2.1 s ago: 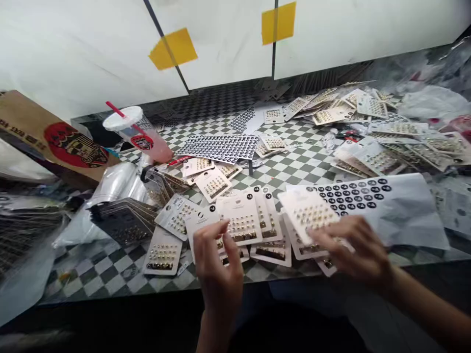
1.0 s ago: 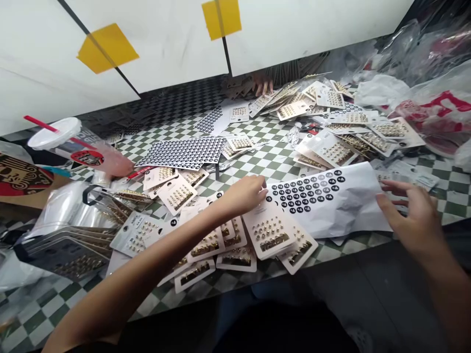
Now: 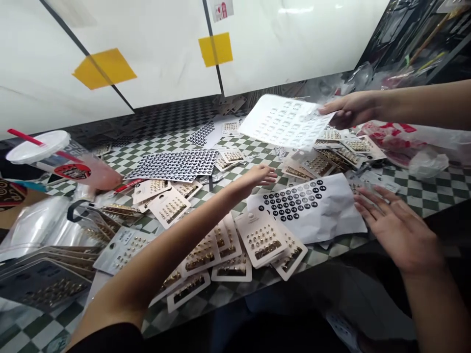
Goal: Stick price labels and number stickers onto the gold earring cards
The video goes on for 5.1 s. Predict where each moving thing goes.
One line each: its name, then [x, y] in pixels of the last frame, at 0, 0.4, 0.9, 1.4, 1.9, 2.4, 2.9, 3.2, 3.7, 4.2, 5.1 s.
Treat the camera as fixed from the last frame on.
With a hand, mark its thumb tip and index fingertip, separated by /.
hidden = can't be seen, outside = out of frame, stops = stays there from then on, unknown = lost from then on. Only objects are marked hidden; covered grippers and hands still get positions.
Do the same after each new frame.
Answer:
gold earring card: [261, 237] [261, 237] [261, 237] [261, 237] [261, 237] [262, 231] [271, 208] [278, 202] [294, 248] [289, 251] [277, 247]
white price label sheet: [286, 122] [274, 151] [275, 163] [277, 165] [258, 167] stops
small white price label: hidden hidden hidden hidden [287, 170] [307, 202] [328, 197] [343, 199] [312, 225] [293, 222] [278, 220]
left hand: [273, 171]/[277, 173] [248, 167]/[251, 165] [260, 181]/[267, 182] [264, 183]/[262, 179] [256, 209]/[249, 210] [252, 208]/[263, 214] [251, 199]/[266, 202] [258, 195]/[260, 197] [274, 219]/[271, 230] [273, 223]/[270, 233] [270, 219]/[268, 229]
right hand: [387, 201]/[376, 188] [370, 188]/[364, 181] [273, 183]/[266, 181] [261, 186]/[261, 181] [291, 171]/[293, 175] [315, 207]/[316, 205] [335, 199]/[337, 200] [352, 200]/[353, 202] [316, 232]/[311, 230] [300, 239]/[294, 239] [288, 239]/[284, 232]

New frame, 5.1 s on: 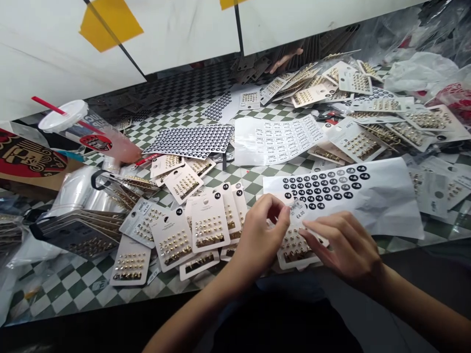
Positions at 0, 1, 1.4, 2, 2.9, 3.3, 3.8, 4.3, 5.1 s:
gold earring card: [296, 240] [301, 239] [300, 242] [300, 241] [294, 269] [183, 169] [163, 172] stops
gold earring card: [210, 222] [210, 222] [210, 222] [210, 222] [210, 222] [210, 222] [207, 225] [251, 276] [282, 220]
white price label sheet: [278, 140] [278, 140] [278, 140] [278, 140] [278, 140] [278, 140] [278, 140] [278, 140] [290, 142]
left hand: [289, 207]/[286, 218] [290, 212]/[290, 216] [292, 214]/[293, 218] [291, 214]/[292, 219] [258, 230]/[280, 221] [142, 161]/[149, 163] [200, 204]/[194, 211] [246, 223]/[242, 245] [323, 161]/[320, 154]
right hand: [309, 232]/[306, 225] [307, 206]/[298, 202] [303, 206]/[296, 205] [305, 206]/[295, 208] [273, 214]/[276, 224] [245, 200]/[240, 199] [306, 176]/[308, 171] [317, 166]/[317, 166] [301, 167]/[302, 171]

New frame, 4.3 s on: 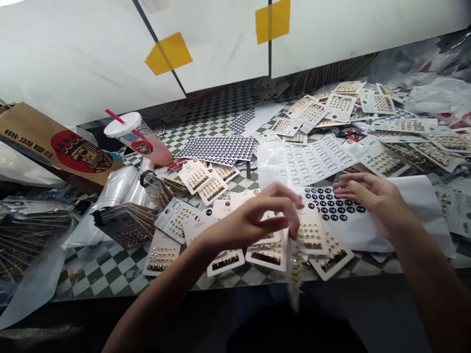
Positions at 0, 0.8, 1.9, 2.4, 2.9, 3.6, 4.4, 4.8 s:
gold earring card: [294, 267] [311, 225] [311, 225] [311, 225] [312, 228] [325, 223] [326, 229] [327, 230]
white price label sheet: [305, 163] [315, 156] [308, 161] stops
small white price label: hidden [363, 164] hidden [323, 210] [283, 219] [323, 204] [325, 211] [323, 211]
left hand: [289, 221]/[287, 238] [350, 173]/[347, 167] [312, 169]/[316, 178] [316, 215]/[313, 216] [281, 221]/[280, 225] [315, 206]/[300, 198] [315, 212]/[302, 204] [316, 212]/[304, 204]
right hand: [343, 178]/[342, 178] [329, 178]/[329, 181] [347, 182]/[338, 193] [329, 217]/[318, 214] [298, 200]/[302, 202] [330, 197]/[325, 191] [332, 203]/[324, 196] [329, 203]/[322, 198]

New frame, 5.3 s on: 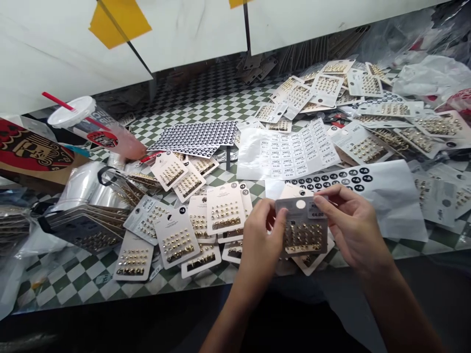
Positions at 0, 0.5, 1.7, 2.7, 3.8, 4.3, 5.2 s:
gold earring card: [302, 226] [272, 284] [169, 169] stops
gold earring card: [225, 208] [225, 208] [272, 240] [305, 213] stops
small white price label: hidden hidden hidden hidden hidden [323, 162] [303, 215]
left hand: [284, 210]/[283, 217] [254, 241]/[262, 241] [266, 213]/[265, 230] [318, 161]/[318, 167] [361, 200]/[366, 202] [320, 152]/[316, 154] [299, 215]/[297, 222]
right hand: [313, 195]/[316, 196] [255, 236]/[248, 238] [284, 218]/[269, 213] [319, 156]/[327, 167] [331, 168]/[332, 173] [325, 169]/[324, 172] [320, 207]/[327, 188]

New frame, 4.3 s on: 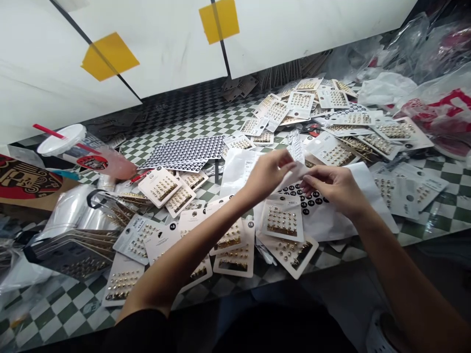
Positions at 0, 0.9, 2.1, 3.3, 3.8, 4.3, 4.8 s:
gold earring card: [283, 217] [283, 217] [281, 216] [235, 218] [170, 185] stops
gold earring card: [230, 229] [230, 229] [230, 229] [230, 229] [230, 229] [230, 229] [217, 231]
small white price label: [297, 171] [282, 221] [286, 201] hidden hidden hidden hidden
left hand: [294, 162]/[291, 164] [278, 221]/[277, 228] [283, 207]/[271, 199] [212, 209]/[212, 214] [153, 170]/[160, 172] [155, 175]/[155, 168] [209, 235]/[213, 212]
right hand: [300, 177]/[300, 180] [299, 212]/[305, 194] [289, 203]/[286, 212] [233, 212]/[230, 202] [298, 189]/[293, 184] [281, 195]/[277, 190] [265, 225]/[257, 216]

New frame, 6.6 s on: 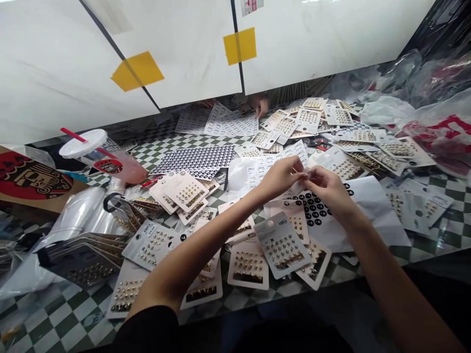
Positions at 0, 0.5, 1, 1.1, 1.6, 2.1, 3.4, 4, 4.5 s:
gold earring card: [282, 245] [282, 245] [282, 245] [282, 245] [287, 252] [289, 251] [170, 203] [173, 198] [173, 198]
gold earring card: [235, 220] [235, 220] [235, 220] [235, 220] [235, 220] [235, 220] [235, 220] [233, 225] [243, 209]
white price label sheet: [269, 169] [276, 180] stops
small white price label: [300, 174] [293, 198] [284, 232] [277, 227] [283, 233] [284, 232] hidden hidden hidden
left hand: [307, 175]/[301, 174] [283, 190]/[286, 200] [283, 243]/[282, 244] [270, 238]/[271, 242] [277, 234]/[263, 226] [278, 232]/[265, 225] [151, 184]/[157, 185] [238, 208]/[226, 207] [239, 177]/[244, 176]
right hand: [300, 181]/[305, 180] [309, 198]/[307, 197] [290, 244]/[281, 240] [288, 233]/[282, 222] [287, 226]/[279, 220] [291, 222]/[283, 221] [256, 221]/[251, 214] [251, 233]/[241, 224] [270, 218]/[271, 211]

